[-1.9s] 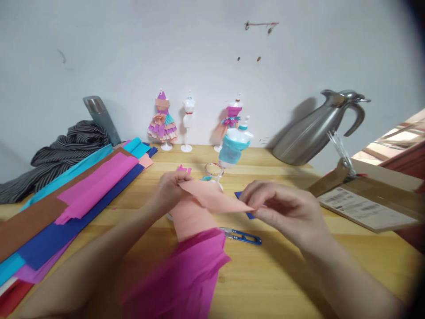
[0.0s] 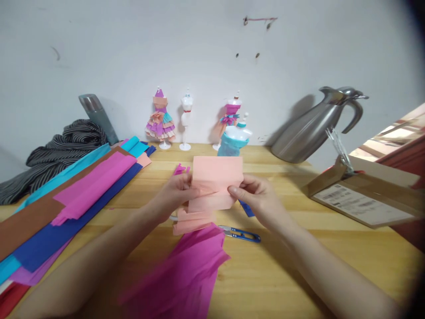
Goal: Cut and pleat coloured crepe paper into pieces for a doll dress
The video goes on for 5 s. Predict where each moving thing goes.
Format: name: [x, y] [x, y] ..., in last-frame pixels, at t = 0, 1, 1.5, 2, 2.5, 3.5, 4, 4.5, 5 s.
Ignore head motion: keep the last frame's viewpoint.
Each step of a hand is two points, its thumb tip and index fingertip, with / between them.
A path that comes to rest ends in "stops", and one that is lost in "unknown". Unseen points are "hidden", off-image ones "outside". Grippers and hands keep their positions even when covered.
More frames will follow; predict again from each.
peach crepe paper: [214, 186] [205, 196] [204, 194] [205, 197] [210, 186] [207, 200] [203, 196] [210, 190] [209, 202]
left hand: [207, 192]/[208, 188] [200, 177]/[208, 183] [209, 190]/[213, 186] [208, 189]/[210, 185] [198, 185]/[204, 179] [205, 190]/[201, 188] [200, 180]/[196, 183] [206, 193]/[206, 182] [196, 176]/[204, 186]
right hand: [229, 187]/[227, 188] [234, 188]/[221, 187] [223, 191]/[217, 179] [218, 193]/[213, 191] [229, 188]/[223, 186] [229, 197]/[217, 188] [216, 194]/[222, 203] [216, 195]/[215, 189] [225, 197]/[216, 199]

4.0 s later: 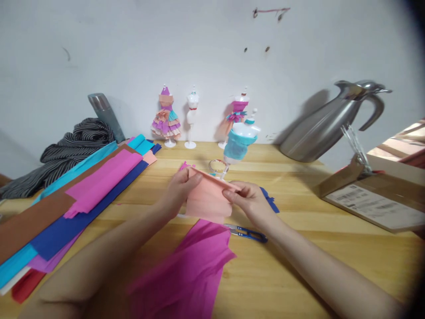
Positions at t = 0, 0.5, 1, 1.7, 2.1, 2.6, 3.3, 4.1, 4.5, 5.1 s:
peach crepe paper: [209, 193] [216, 188] [215, 199] [216, 184] [213, 177] [206, 186] [216, 196] [218, 198] [231, 193] [251, 174]
small folded brown crepe paper: hidden hidden hidden [196, 190] [196, 190] [196, 190] [196, 190] [196, 193] [203, 180] [232, 171]
left hand: [206, 177]/[202, 180] [212, 191]/[212, 179] [202, 173]/[210, 184] [200, 179]/[196, 175] [218, 188]/[218, 183] [216, 192]/[216, 194] [213, 207]/[206, 209] [193, 199]/[195, 184] [197, 178]/[197, 184] [229, 173]/[230, 172]
right hand: [222, 192]/[228, 201] [223, 192]/[222, 187] [232, 195]/[222, 196] [226, 181]/[230, 187] [220, 186]/[221, 191] [215, 193]/[216, 196] [212, 199]/[210, 196] [217, 201]/[217, 203] [232, 199]/[227, 197] [251, 175]/[239, 170]

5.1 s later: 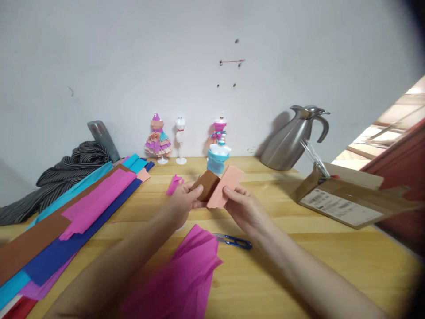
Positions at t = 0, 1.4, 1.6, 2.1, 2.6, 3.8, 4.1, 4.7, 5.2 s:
peach crepe paper: [224, 187] [216, 196] [216, 198] [213, 200] [210, 203] [231, 190] [229, 199] [209, 199] [201, 193]
small folded brown crepe paper: [207, 185] [201, 193] [200, 196] [198, 199] [196, 201] [205, 203] [208, 212] [193, 206] [189, 201]
left hand: [208, 186]/[211, 185] [212, 202]/[218, 203] [215, 206]/[219, 206] [218, 208]/[219, 207] [214, 203]/[214, 198] [208, 198]/[210, 199] [212, 204]/[215, 205] [203, 188]/[215, 190] [203, 189]/[212, 183]
right hand: [223, 188]/[217, 184] [214, 196]/[212, 195] [212, 199]/[211, 197] [210, 202]/[210, 202] [206, 204]/[207, 207] [233, 182]/[232, 177] [235, 205]/[230, 204] [220, 208]/[205, 211] [208, 218]/[201, 212]

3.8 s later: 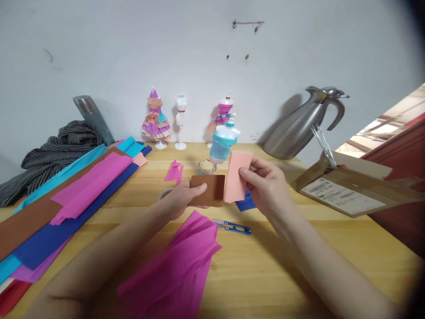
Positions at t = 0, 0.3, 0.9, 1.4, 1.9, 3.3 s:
peach crepe paper: [237, 176] [239, 187] [212, 186] [204, 179] [195, 169] [208, 194]
small folded brown crepe paper: [208, 191] [212, 200] [197, 193] [192, 188] [201, 174] [216, 205]
blue thread snips: [233, 228] [233, 228] [233, 228] [233, 228] [233, 228] [233, 186]
left hand: [211, 185]/[211, 186] [214, 191]/[217, 192] [206, 174]/[218, 177] [206, 175]/[215, 169] [196, 171]/[199, 171] [214, 195]/[216, 191]
right hand: [240, 168]/[239, 162] [245, 193]/[239, 192] [224, 196]/[208, 199] [211, 206]/[203, 200] [234, 217]/[233, 219] [213, 189]/[233, 191]

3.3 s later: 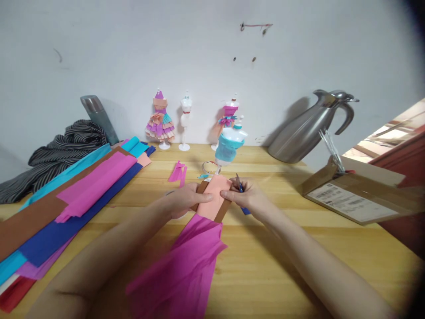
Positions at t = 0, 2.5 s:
blue thread snips: [240, 189] [230, 193]
right hand: [219, 191]/[238, 194] [223, 199]/[228, 206]

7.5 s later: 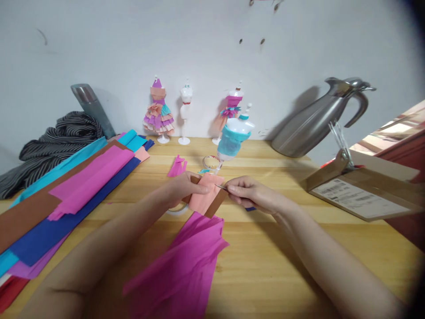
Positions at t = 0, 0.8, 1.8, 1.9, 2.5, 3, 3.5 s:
peach crepe paper: [205, 193] [207, 197] [204, 197] [204, 197] [204, 198] [207, 201] [206, 202]
small folded brown crepe paper: [214, 205] [215, 207] [213, 207] [212, 207] [213, 208] [214, 212] [214, 213]
left hand: [212, 193]/[213, 190] [214, 197]/[214, 197] [216, 198]/[214, 196] [216, 198]/[213, 196] [213, 196]/[200, 196] [216, 200]/[215, 200] [217, 202]/[217, 200]
right hand: [227, 187]/[239, 200] [219, 192]/[223, 201] [219, 191]/[218, 202] [219, 190]/[216, 201] [219, 191]/[235, 201] [218, 198]/[215, 197] [217, 199]/[212, 194]

